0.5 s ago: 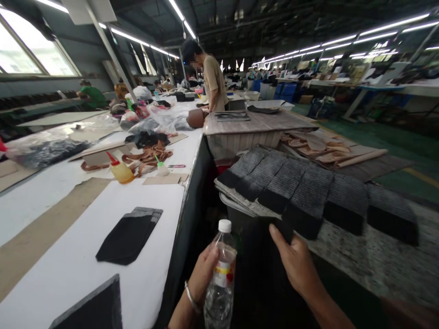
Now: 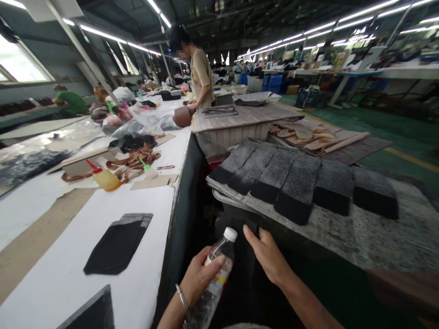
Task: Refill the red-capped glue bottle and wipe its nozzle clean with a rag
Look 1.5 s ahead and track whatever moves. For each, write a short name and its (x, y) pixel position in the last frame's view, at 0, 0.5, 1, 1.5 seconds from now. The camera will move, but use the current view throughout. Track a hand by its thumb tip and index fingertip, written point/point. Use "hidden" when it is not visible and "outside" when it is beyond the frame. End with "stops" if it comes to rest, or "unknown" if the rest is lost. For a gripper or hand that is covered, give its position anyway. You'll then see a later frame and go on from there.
black fabric piece: (241, 260) (242, 267) (243, 267) (242, 272)
left hand: (224, 256)/(221, 261) (229, 255)/(223, 268) (231, 254)/(223, 270) (229, 256)/(220, 273)
right hand: (243, 223)/(236, 222) (245, 230)/(235, 233) (247, 233)/(236, 233) (245, 237)/(235, 238)

